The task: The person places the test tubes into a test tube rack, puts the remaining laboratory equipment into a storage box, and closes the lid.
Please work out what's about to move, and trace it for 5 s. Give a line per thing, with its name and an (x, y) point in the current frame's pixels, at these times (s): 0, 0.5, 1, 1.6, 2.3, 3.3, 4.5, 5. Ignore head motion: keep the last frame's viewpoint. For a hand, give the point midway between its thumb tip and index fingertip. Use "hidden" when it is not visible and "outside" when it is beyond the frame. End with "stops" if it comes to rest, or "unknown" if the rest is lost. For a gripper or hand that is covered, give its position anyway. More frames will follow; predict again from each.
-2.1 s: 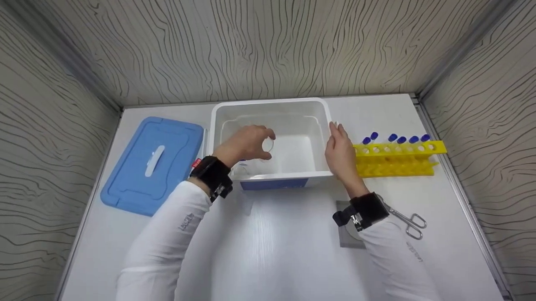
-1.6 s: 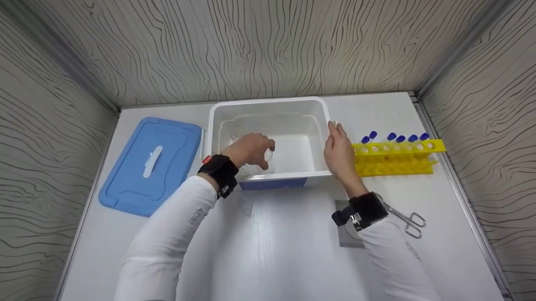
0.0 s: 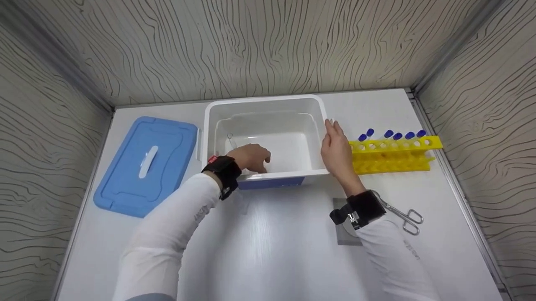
clear funnel: (243, 207) (243, 207) (243, 207) hidden hidden (244, 207) (264, 215) (276, 217)
left hand: (273, 174) (275, 160) (271, 157) (268, 191) (265, 211) (257, 215) (276, 224) (293, 226)

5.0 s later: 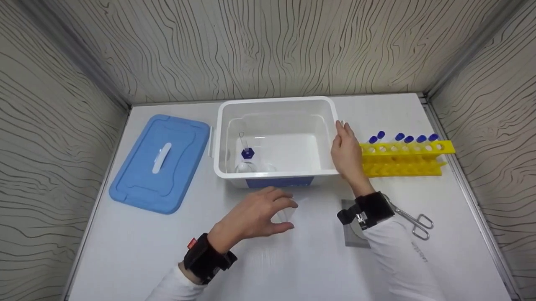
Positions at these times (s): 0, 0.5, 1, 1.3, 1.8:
clear funnel: (285, 214) (280, 173) (272, 148) (269, 137) (263, 132)
left hand: (301, 224) (293, 189) (288, 160) (284, 147) (278, 140)

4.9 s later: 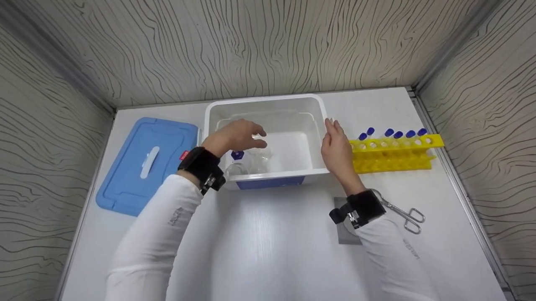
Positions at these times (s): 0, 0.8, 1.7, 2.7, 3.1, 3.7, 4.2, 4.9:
left hand: (272, 148) (218, 134) (214, 147) stops
right hand: (332, 132) (332, 132) (333, 132) (337, 133) (363, 156) (385, 193) (391, 210) (394, 213)

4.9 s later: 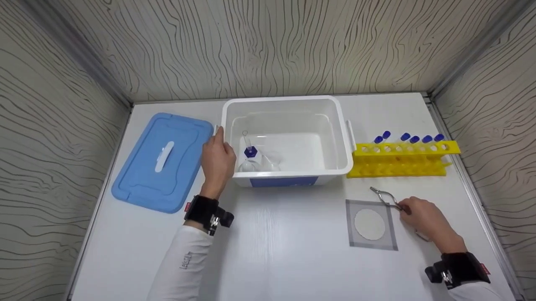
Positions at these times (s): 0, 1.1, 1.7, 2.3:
metal crucible tongs: (410, 213) (408, 206) (397, 175) (350, 138)
right hand: (406, 219) (403, 208) (397, 179) (354, 143)

